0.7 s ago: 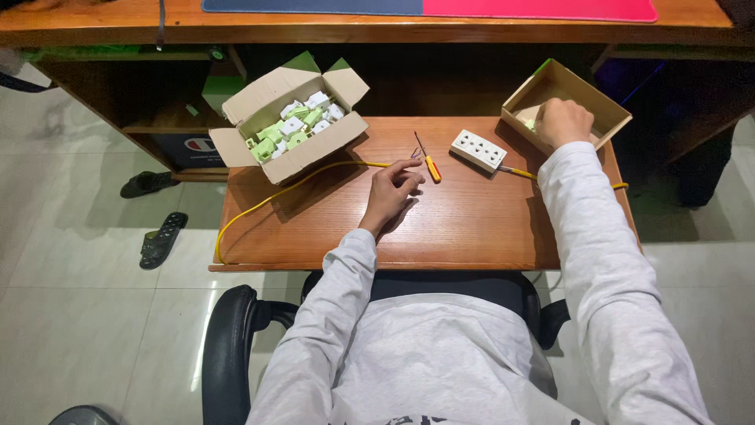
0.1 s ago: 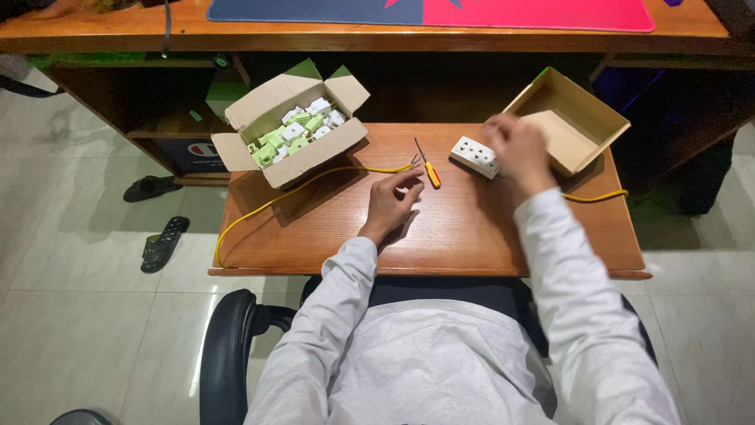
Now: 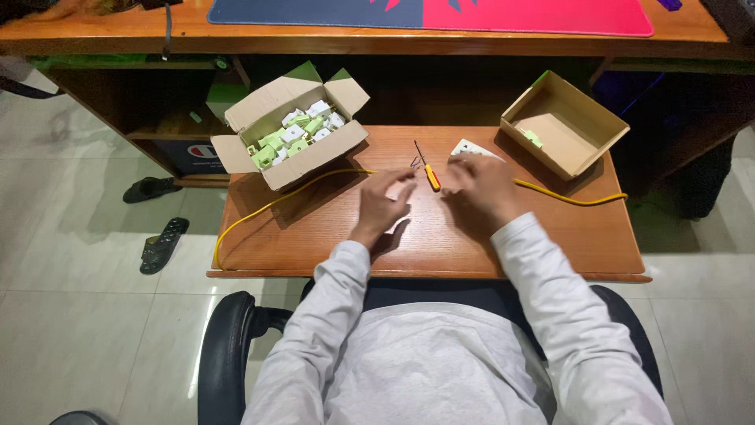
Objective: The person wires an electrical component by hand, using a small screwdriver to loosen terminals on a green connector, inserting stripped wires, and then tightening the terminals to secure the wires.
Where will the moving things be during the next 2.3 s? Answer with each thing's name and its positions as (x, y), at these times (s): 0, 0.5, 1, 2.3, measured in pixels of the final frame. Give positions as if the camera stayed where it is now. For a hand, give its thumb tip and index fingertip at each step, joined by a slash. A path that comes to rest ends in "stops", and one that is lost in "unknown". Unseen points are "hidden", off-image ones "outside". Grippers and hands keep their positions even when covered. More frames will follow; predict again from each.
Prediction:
left hand: (415, 181)/(415, 167) (301, 143)/(299, 133) (303, 135)/(302, 128) (320, 129)/(316, 122)
right hand: (454, 164)/(452, 158) (421, 191)/(422, 177) stops

